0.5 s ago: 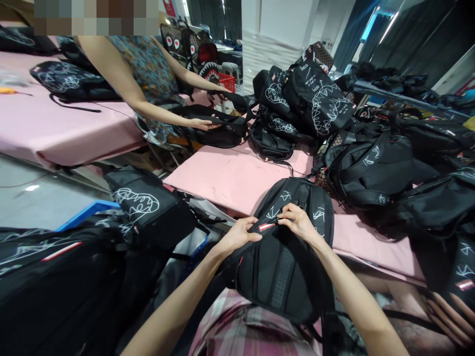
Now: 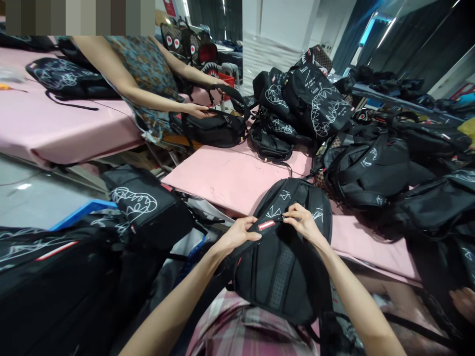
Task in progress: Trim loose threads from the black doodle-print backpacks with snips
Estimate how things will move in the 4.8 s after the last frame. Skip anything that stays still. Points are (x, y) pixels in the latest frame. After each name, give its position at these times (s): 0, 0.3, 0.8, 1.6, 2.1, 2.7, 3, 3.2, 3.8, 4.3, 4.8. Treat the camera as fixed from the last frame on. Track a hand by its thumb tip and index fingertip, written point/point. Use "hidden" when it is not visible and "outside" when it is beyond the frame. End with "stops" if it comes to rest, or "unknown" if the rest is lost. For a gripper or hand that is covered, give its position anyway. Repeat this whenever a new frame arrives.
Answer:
small black thread snips: (283, 218) (281, 218) (280, 217) (279, 219) (274, 222) (277, 221) (287, 217) (288, 217) (283, 217) (278, 223) (277, 226)
left hand: (262, 239)/(263, 227) (263, 239)/(262, 228) (262, 239)/(263, 228) (264, 240)/(264, 228) (264, 240)/(264, 230) (265, 241)/(265, 230) (261, 230)/(265, 228) (262, 226)/(264, 231) (264, 227)/(265, 232) (266, 228)/(264, 235) (268, 230)/(265, 238)
right hand: (284, 219)/(281, 216) (280, 220)/(278, 218) (281, 220)/(278, 218) (280, 221)/(277, 219) (274, 224)/(272, 221) (278, 224)/(275, 221) (288, 218)/(287, 214) (289, 219)/(288, 215) (283, 221)/(280, 218) (279, 225)/(276, 222) (278, 230)/(275, 226)

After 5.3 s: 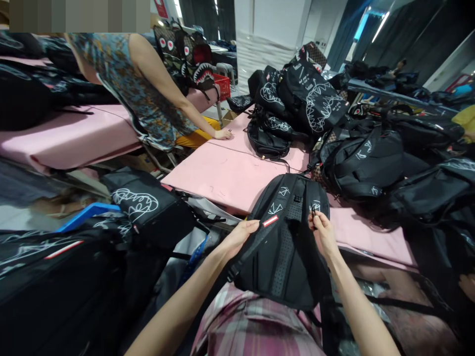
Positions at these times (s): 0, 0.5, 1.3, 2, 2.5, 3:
black doodle-print backpack: (284, 243) (290, 240) (296, 231) (298, 219) (300, 222) (294, 231)
small black thread snips: (314, 213) (335, 256) (327, 237) (341, 207) (351, 213) (348, 229)
left hand: (264, 225)/(267, 229) (251, 239)/(250, 234) (302, 188)/(301, 191) (331, 172)/(332, 176) (335, 179)/(325, 181) unknown
right hand: (314, 216)/(310, 212) (332, 255)/(328, 250) (320, 234)/(318, 237) (332, 206)/(330, 205) (342, 209)/(333, 212) (340, 225)/(331, 224)

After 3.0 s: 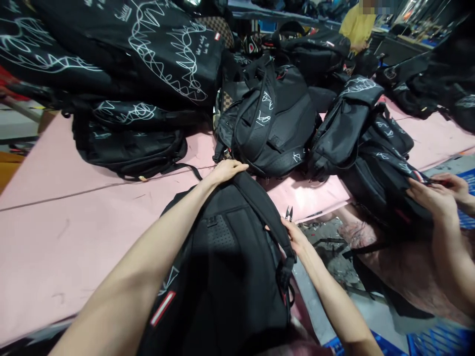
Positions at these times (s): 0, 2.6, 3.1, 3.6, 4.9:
black doodle-print backpack: (226, 272) (206, 253) (219, 308) (226, 294) (230, 288)
small black thread snips: (289, 217) (231, 227) (241, 269) (244, 257) (240, 219)
right hand: (279, 218)/(271, 220) (227, 230)/(231, 232) (246, 255)/(238, 257) (260, 253)/(239, 250) (239, 221)/(240, 215)

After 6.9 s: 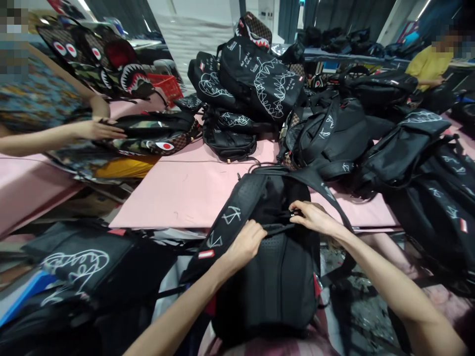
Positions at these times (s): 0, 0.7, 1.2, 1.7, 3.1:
black doodle-print backpack: (269, 255) (267, 273) (263, 271) (265, 267) (267, 264)
small black thread snips: (292, 215) (289, 254) (281, 245) (282, 221) (282, 230)
left hand: (262, 235)/(267, 237) (264, 287)/(275, 281) (263, 277)/(273, 272) (264, 238)/(264, 233) unknown
right hand: (292, 219)/(289, 212) (292, 254)/(286, 250) (284, 248)/(281, 242) (285, 227)/(285, 224) (282, 229)/(281, 228)

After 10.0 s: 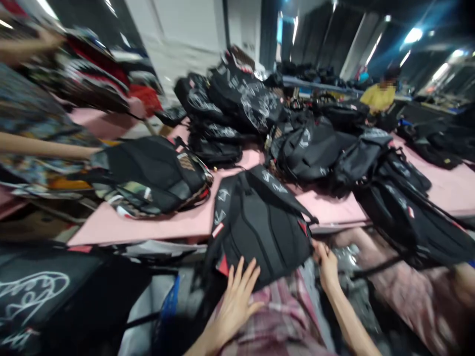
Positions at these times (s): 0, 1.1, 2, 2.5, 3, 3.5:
black doodle-print backpack: (260, 227) (260, 217) stops
small black thread snips: (315, 247) (311, 244) (316, 248) (312, 248) (314, 246) (302, 253)
left hand: (259, 299)/(259, 269) (261, 270)/(259, 251) (307, 239)/(307, 237) (311, 238)/(309, 240) (241, 279)/(237, 264) (247, 277)/(243, 257)
right hand: (319, 246)/(313, 247) (309, 244)/(306, 247) (318, 249)/(318, 247) (315, 248)/(313, 248) (314, 248)/(314, 248) (297, 254)/(303, 251)

